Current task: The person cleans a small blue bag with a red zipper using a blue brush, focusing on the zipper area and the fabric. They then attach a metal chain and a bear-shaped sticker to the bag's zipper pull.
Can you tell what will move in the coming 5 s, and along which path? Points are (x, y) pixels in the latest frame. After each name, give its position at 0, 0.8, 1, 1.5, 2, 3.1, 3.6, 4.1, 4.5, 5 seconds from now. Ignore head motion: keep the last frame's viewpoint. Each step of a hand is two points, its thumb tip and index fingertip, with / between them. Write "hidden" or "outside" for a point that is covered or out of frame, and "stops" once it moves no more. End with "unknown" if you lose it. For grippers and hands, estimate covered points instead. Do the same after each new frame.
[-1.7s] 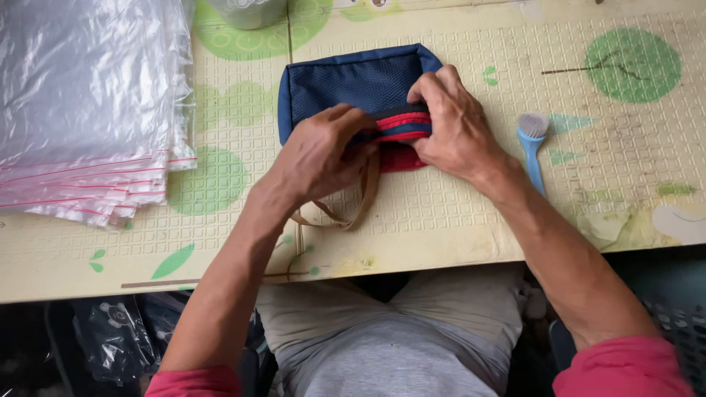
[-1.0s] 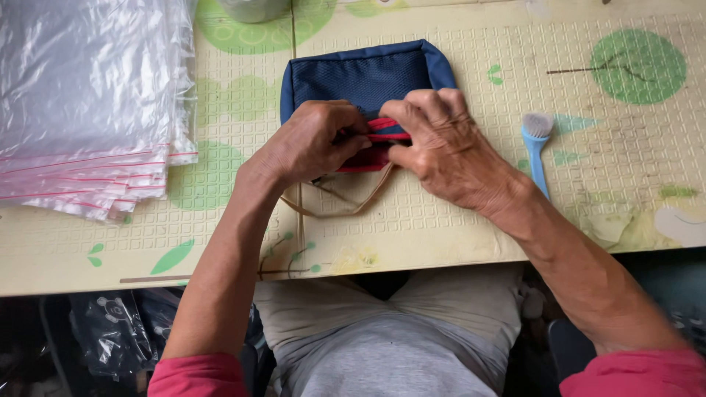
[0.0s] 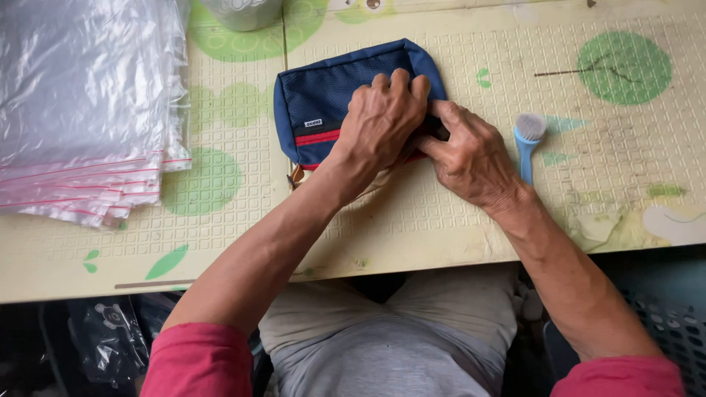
left hand: (398, 110)/(407, 101) (398, 120)/(402, 99) (404, 113)/(401, 101) (407, 137)/(412, 106) (420, 114)/(412, 111) (324, 151)/(307, 129) (322, 153)/(305, 131) (320, 155)/(305, 134) (313, 158)/(300, 136) (311, 153)/(303, 139)
right hand: (423, 132)/(425, 146) (412, 144)/(423, 137) (414, 153)/(406, 152) (426, 136)/(431, 145) (435, 146)/(437, 144) (396, 154)/(419, 155) (345, 165)/(348, 168) (323, 180)/(335, 180) (356, 168)/(368, 178) (411, 159)/(401, 146)

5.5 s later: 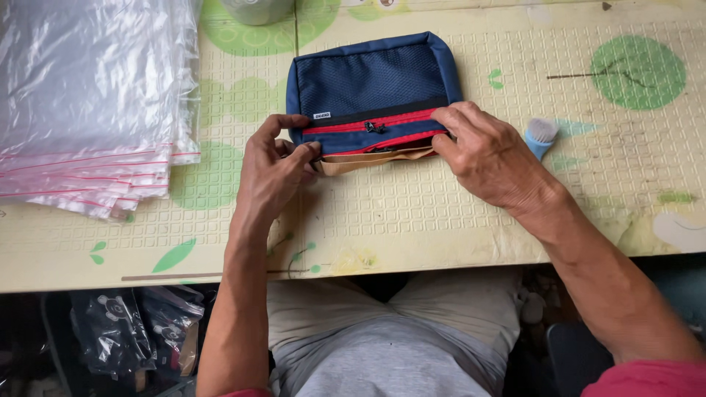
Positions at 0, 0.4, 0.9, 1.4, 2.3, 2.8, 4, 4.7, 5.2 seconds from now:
left hand: (316, 145)/(307, 123) (311, 132)/(308, 123) (352, 152)/(313, 128) (349, 152)/(313, 127) (351, 164)/(353, 158) (352, 166)/(353, 159) (336, 123)/(314, 109) (403, 103)/(363, 57) (402, 100)/(358, 52)
right hand: (447, 133)/(446, 146) (446, 146)/(440, 148) (428, 146)/(428, 147) (444, 137)/(439, 145) (405, 147)/(408, 136) (375, 155)/(380, 149) (421, 140)/(437, 99) (410, 8)/(408, 9) outside

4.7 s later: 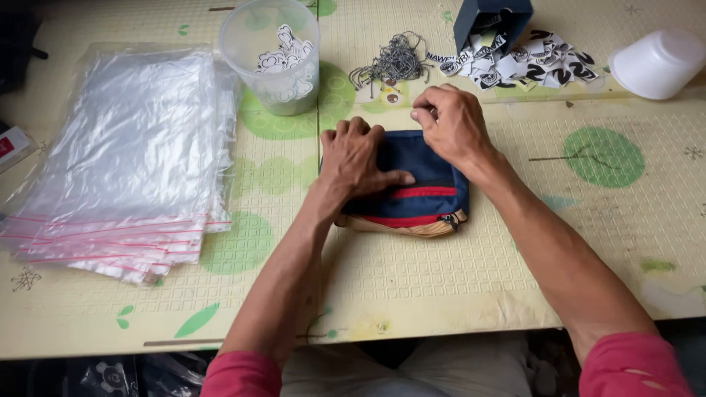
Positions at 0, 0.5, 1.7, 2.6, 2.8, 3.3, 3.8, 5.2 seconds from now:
short metal ball chain: hidden hidden (390, 101) (392, 133) (393, 135) (398, 144) (406, 151) (401, 156)
left hand: (412, 183)/(378, 145) (411, 179)/(373, 140) (380, 118)/(361, 107) (386, 125)/(380, 117) (391, 129)/(386, 122) (397, 142)/(387, 132) (393, 139)/(384, 130) (390, 139)/(384, 128)
right hand: (416, 110)/(414, 110) (355, 78)/(360, 76) (398, 100)/(407, 108) (393, 138)/(403, 118) (390, 137)/(396, 132) (404, 146)/(403, 146) (436, 117)/(405, 132) (406, 147)/(407, 147)

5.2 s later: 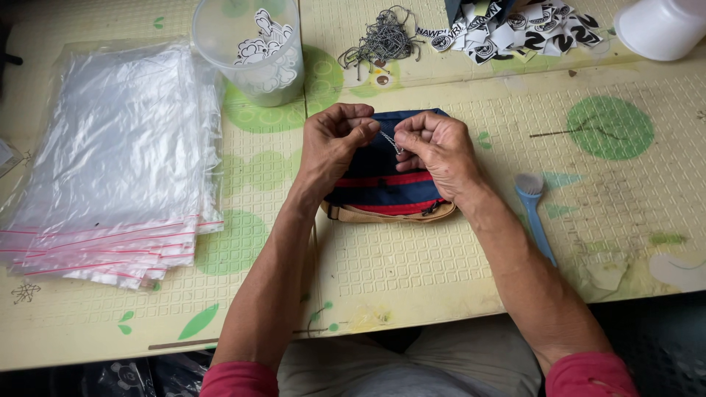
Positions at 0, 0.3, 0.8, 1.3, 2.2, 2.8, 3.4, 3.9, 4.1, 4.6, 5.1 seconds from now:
short metal ball chain: (390, 141) (389, 142) (398, 138) (411, 138) (444, 205) (445, 204) (438, 199) (439, 205) (444, 202) stops
left hand: (378, 124)/(371, 112) (378, 124)/(371, 113) (386, 126)/(381, 118) (406, 131)/(402, 127) (425, 205)/(426, 184) (430, 200)/(422, 184) (429, 201)/(432, 180) (432, 206)/(433, 203) (434, 205)/(438, 200) (429, 202)/(428, 190) (429, 203)/(423, 188)
right hand: (395, 132)/(397, 131) (393, 135)/(395, 134) (379, 140)/(390, 127) (416, 136)/(414, 138) (450, 200)/(452, 207) (452, 197)/(453, 206) (445, 200)/(445, 207) (446, 200)/(446, 207) (448, 199)/(449, 205) stops

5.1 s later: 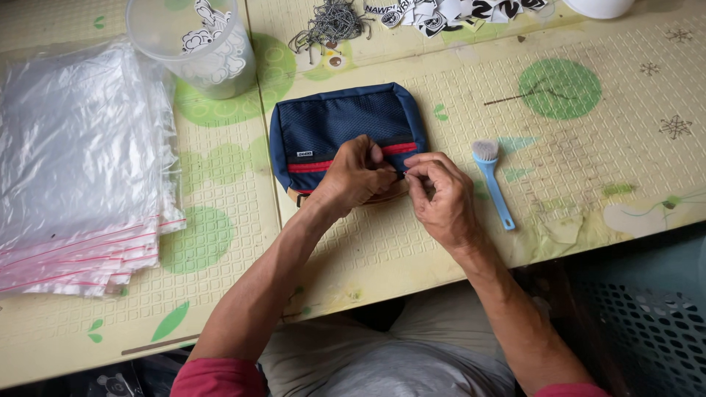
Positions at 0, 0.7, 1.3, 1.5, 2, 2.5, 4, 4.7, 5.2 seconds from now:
short metal ball chain: (403, 176) (402, 181) (402, 183) (401, 183) (399, 185) (399, 185) (416, 171) (412, 165) (421, 169)
left hand: (390, 179)/(384, 165) (393, 178)/(388, 169) (393, 182)/(390, 170) (394, 182)/(390, 171) (390, 171)/(394, 170) (394, 182)/(393, 159) (402, 161)/(395, 144) (408, 161)/(405, 145) (418, 165)/(420, 160)
right hand: (409, 173)/(409, 177) (407, 175)/(405, 179) (407, 180)/(406, 176) (403, 178)/(406, 172) (406, 177)/(401, 175) (402, 179)/(401, 174) (443, 153)/(422, 152) (411, 164)/(410, 164) (420, 169)/(418, 172)

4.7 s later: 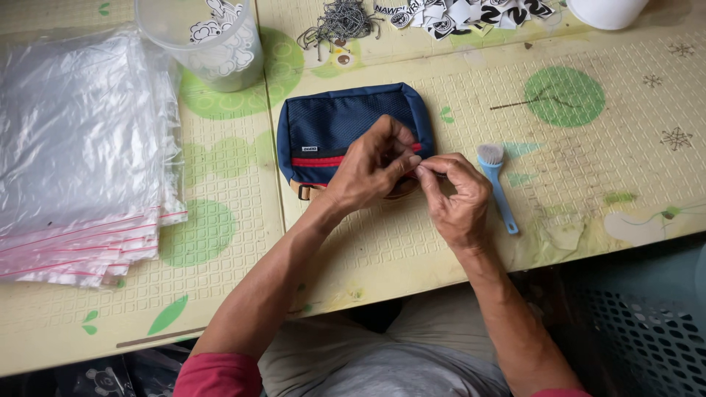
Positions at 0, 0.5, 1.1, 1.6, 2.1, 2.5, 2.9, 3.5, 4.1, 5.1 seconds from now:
short metal ball chain: (419, 164) (428, 169) (409, 175) (411, 175) (425, 175) (427, 171) (425, 168) (420, 169) (427, 169) (429, 168)
left hand: (415, 161)/(413, 144) (426, 164)/(428, 160) (393, 190)/(387, 175) (391, 173)/(400, 168) (394, 166)/(403, 161) (395, 161)/(402, 155) (398, 160)/(404, 154) (401, 162)/(407, 156) (406, 161)/(409, 156) (402, 167)/(410, 156)

